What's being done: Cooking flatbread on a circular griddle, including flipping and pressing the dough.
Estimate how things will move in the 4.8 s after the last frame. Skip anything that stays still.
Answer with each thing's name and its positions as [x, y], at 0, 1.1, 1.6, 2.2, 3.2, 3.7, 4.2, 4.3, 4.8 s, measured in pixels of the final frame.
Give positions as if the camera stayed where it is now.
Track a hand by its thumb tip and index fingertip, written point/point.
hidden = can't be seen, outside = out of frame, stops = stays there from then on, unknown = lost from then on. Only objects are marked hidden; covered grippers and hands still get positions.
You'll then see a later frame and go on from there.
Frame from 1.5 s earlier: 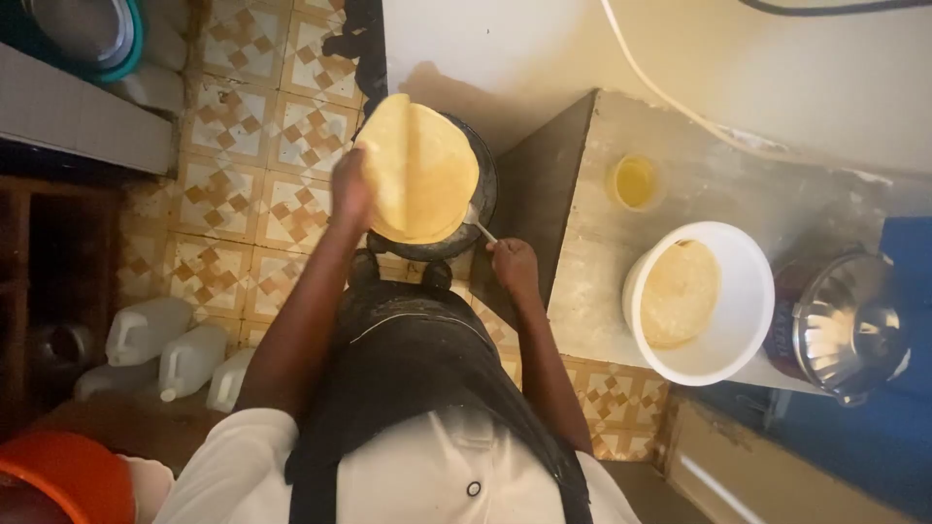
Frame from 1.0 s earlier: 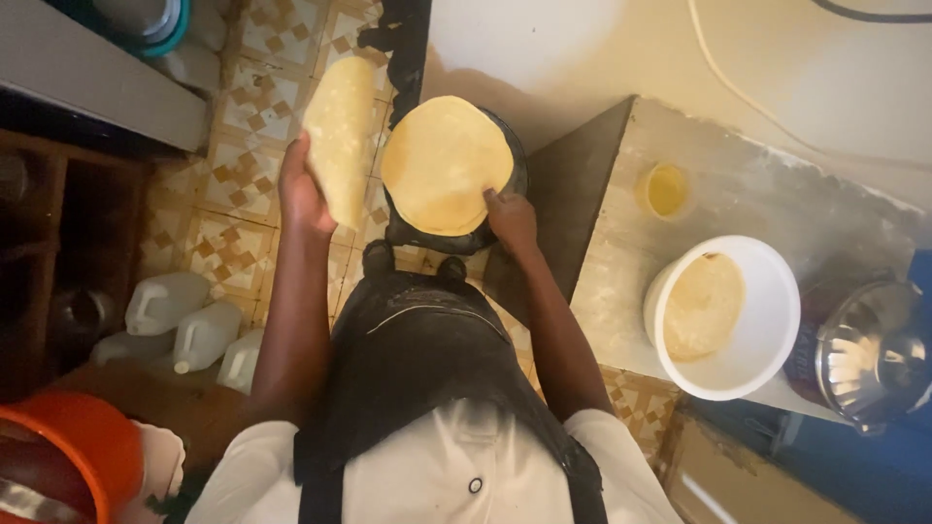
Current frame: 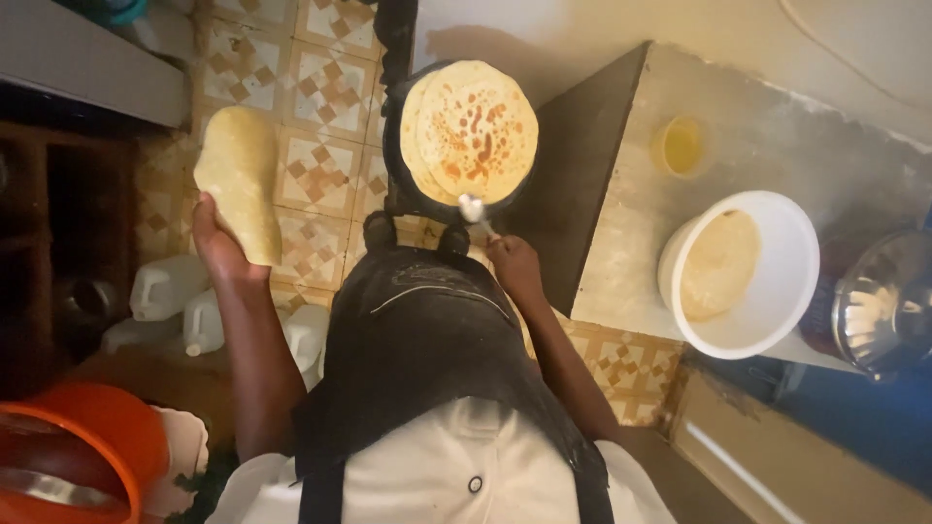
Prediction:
metal spoon: [479, 218] [590, 315] [473, 226] [484, 217] [531, 202] hidden hidden hidden [531, 205]
pale round flatbread: [240, 180] [742, 261] [723, 271] stops
brown-spotted flatbreads: [470, 132] [470, 132] [470, 132] [470, 132] [470, 132] [465, 134] [541, 93] [552, 98] [469, 151]
left hand: [209, 191]/[223, 179] [774, 330]/[771, 323] [380, 240]/[392, 235] [367, 226]/[365, 214] [418, 196]/[417, 189] [401, 215]/[403, 206] [364, 224]/[367, 216] [363, 225]/[365, 217] [416, 206]/[414, 194]
right hand: [489, 248]/[489, 257] [590, 341]/[573, 341] [492, 253]/[479, 260] [483, 229]/[473, 230] [525, 230]/[515, 229] [499, 202]/[499, 188] [545, 173]/[546, 211] [533, 185]/[539, 211] [533, 238]/[523, 248]

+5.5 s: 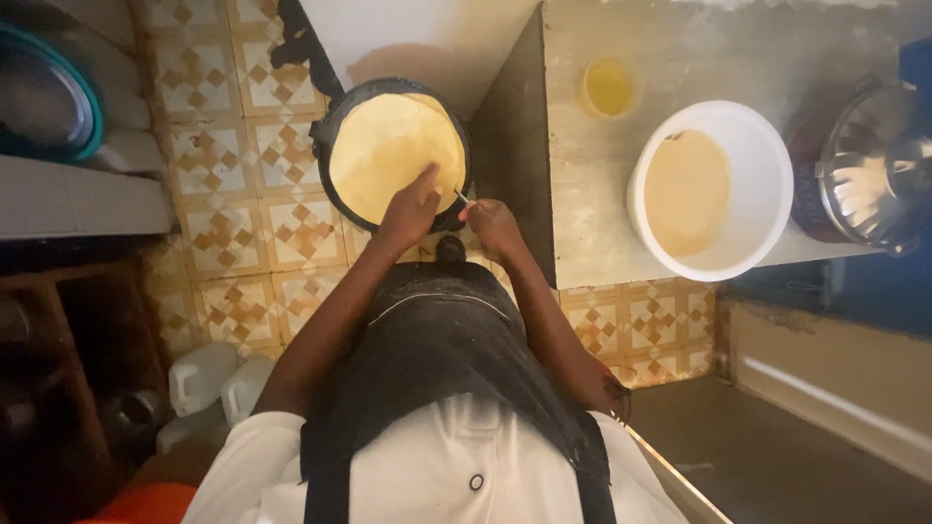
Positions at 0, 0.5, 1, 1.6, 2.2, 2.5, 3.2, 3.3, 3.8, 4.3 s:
metal spoon: [462, 196] [610, 198] [682, 323] [816, 285] [521, 164] [445, 96] [605, 102] [616, 99] [605, 88] [611, 93]
pale round flatbread: [687, 194] [687, 194] [674, 187] [775, 222] [438, 213] [403, 157] [399, 155] [386, 154] [383, 164] [383, 171]
left hand: [440, 186]/[434, 161] [507, 188]/[509, 181] [673, 139]/[668, 144] [784, 210]/[775, 203] [396, 178]/[397, 174] [366, 133]/[367, 125] [401, 175]/[411, 147] [401, 167]/[385, 138] [390, 196]/[398, 151] [402, 196]/[400, 161]
right hand: [470, 210]/[463, 224] [602, 239]/[586, 249] [700, 324]/[674, 322] [732, 272]/[755, 273] [479, 204]/[501, 210] [445, 139]/[458, 142] [596, 137]/[587, 145] [605, 126]/[593, 134] [625, 120]/[617, 114] [630, 127]/[629, 120]

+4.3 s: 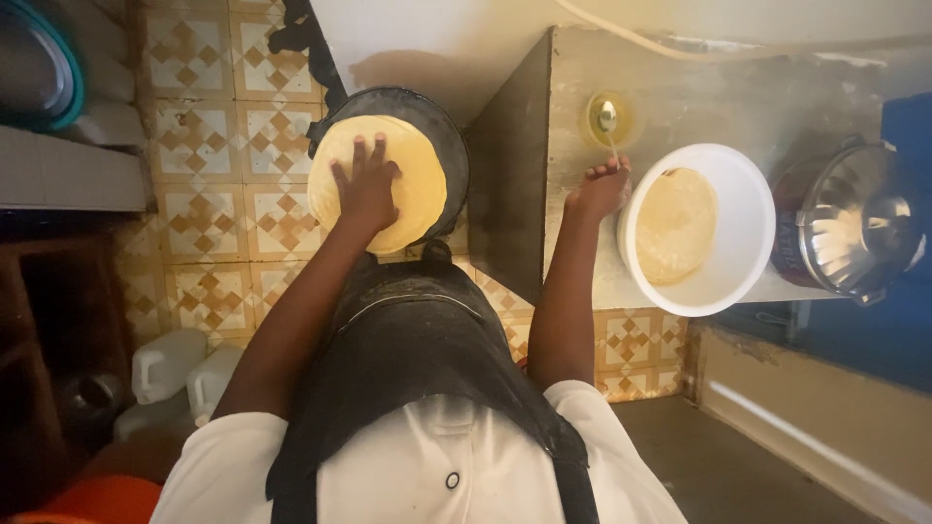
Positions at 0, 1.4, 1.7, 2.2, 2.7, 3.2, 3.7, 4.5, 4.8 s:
metal spoon: [610, 130] [438, 115] [462, 189] [394, 195] [411, 185] [491, 185] [502, 221] [475, 158] [454, 148]
pale round flatbread: [379, 183] [372, 189] [373, 188] [352, 179] [372, 170] [408, 168] [390, 165] [388, 168] [387, 174]
left hand: [396, 211]/[396, 176] [388, 219]/[378, 184] [385, 215]/[374, 185] [342, 190]/[367, 169] [351, 184]/[380, 170] [435, 186]/[388, 142] [427, 195]/[395, 138] [403, 202]/[398, 166] [402, 215]/[395, 157]
right hand: [625, 165]/[624, 157] [468, 135]/[461, 120] [500, 188]/[490, 185] [388, 228]/[394, 214] [405, 225]/[404, 210] [505, 211]/[500, 188] [531, 253]/[519, 235] [505, 189]/[494, 171] [468, 157]/[460, 141]

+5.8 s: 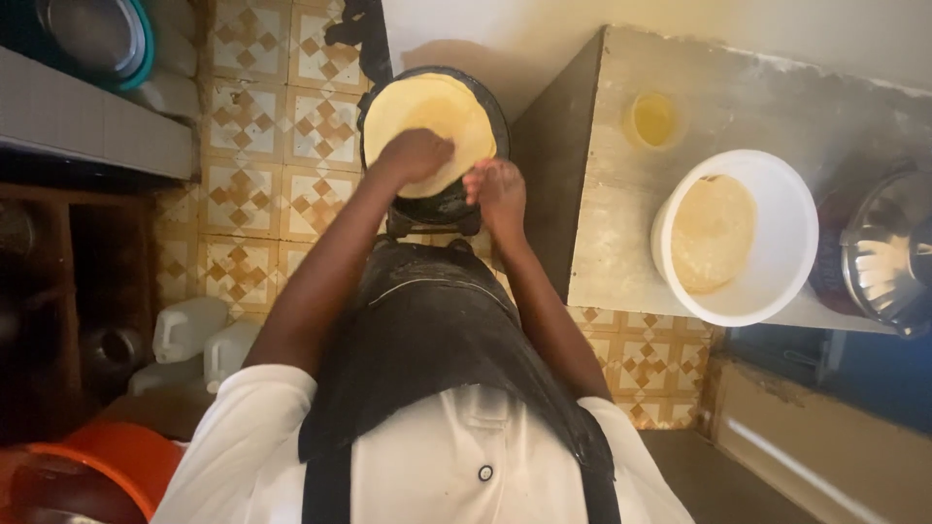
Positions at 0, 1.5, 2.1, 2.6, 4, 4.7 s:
metal spoon: hidden [642, 189] [553, 170] hidden [693, 271] [684, 264]
pale round flatbread: [428, 134] [427, 141] [430, 142] [420, 140] [433, 148] [436, 153]
left hand: [451, 156]/[448, 160] [424, 179]/[448, 132] [449, 174]/[441, 129] [409, 136]/[415, 126] [431, 165]/[446, 151] [388, 130]/[393, 102]
right hand: [491, 166]/[477, 166] [647, 238]/[629, 231] [585, 198]/[572, 192] [486, 169]/[471, 164] [707, 288]/[708, 284] [707, 268]/[717, 275]

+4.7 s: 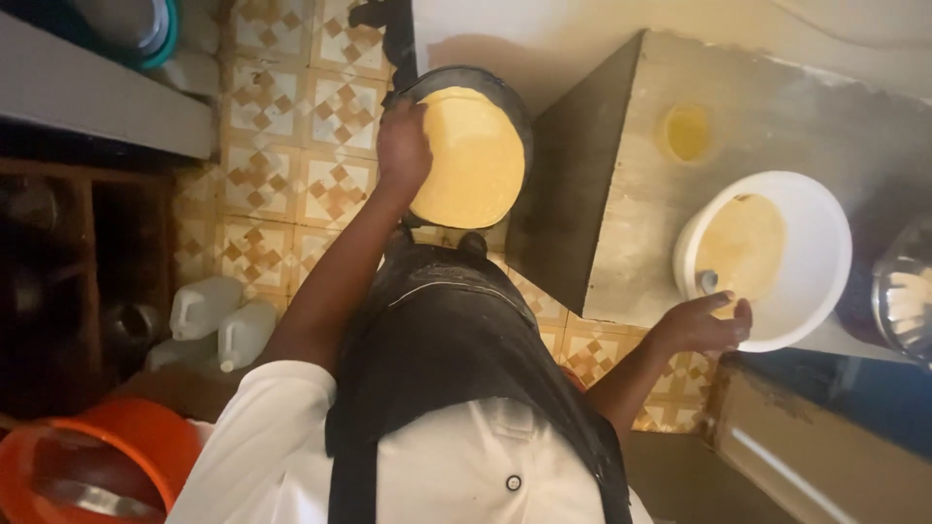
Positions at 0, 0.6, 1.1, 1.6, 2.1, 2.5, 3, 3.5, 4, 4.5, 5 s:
pale round flatbread: [463, 160] [468, 161] [466, 161] [465, 158] [452, 158] [458, 140] [466, 140] [446, 147] [447, 151] [439, 149] [458, 144]
left hand: [416, 134]/[422, 106] [426, 124]/[433, 124] [429, 119]/[425, 120] [426, 111]/[426, 109] [361, 190]/[354, 222] [283, 347]/[303, 359] [356, 358]/[361, 368] [308, 326]/[318, 335] [299, 328]/[305, 329] [298, 336]/[304, 338] [345, 362]/[346, 361]
right hand: [734, 298]/[743, 304] [722, 310]/[732, 310] [720, 311]/[730, 308] [720, 303]/[728, 301] [435, 185]/[430, 142] [424, 148]/[421, 106] [440, 118]/[478, 90] [415, 148]/[430, 99] [419, 143]/[442, 106] [412, 153]/[434, 107] [420, 172]/[411, 128]

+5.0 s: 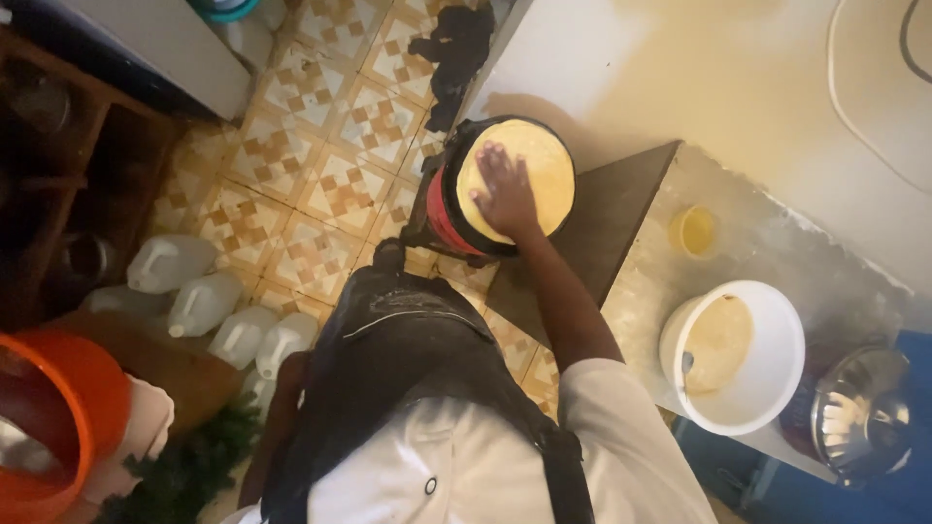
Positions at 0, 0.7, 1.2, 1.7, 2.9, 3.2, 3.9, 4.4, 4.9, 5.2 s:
left hand: [319, 356]/[318, 356] [318, 362]/[319, 356] [304, 346]/[300, 340] [310, 354]/[308, 345] [303, 340]/[300, 341] [288, 341]/[288, 342] [306, 356]/[306, 355] [303, 344]/[302, 344] [299, 349]/[297, 348] [304, 340]/[301, 341]
right hand: [472, 194]/[479, 154] [478, 171]/[495, 144] [474, 181]/[493, 147] [483, 177]/[495, 141] [488, 166]/[528, 151] [495, 165]/[532, 153] [473, 188]/[474, 152] [480, 191]/[477, 157] [489, 178]/[525, 160] [485, 168]/[512, 140]

